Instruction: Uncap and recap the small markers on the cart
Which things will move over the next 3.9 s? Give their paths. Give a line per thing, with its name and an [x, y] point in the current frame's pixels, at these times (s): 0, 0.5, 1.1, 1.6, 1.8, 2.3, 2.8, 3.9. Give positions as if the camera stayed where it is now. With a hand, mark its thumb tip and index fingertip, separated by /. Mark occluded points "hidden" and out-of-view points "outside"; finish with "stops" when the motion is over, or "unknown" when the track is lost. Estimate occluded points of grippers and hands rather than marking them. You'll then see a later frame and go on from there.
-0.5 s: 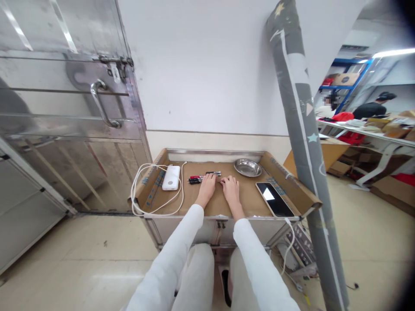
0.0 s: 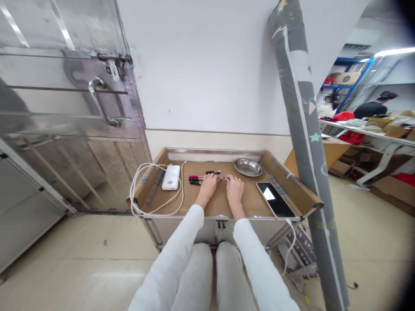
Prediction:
left hand: [217, 180]/[217, 179] [214, 179]/[216, 175] [200, 186]/[203, 183] [210, 178]/[211, 177] [210, 177]/[211, 175] [213, 176]/[213, 176] [213, 178]/[216, 176] [215, 182]/[216, 179]
right hand: [228, 179]/[226, 179] [222, 182]/[218, 171] [223, 181]/[218, 173] [223, 179]/[220, 176] [223, 178]/[220, 173] [222, 177]/[221, 177] stops

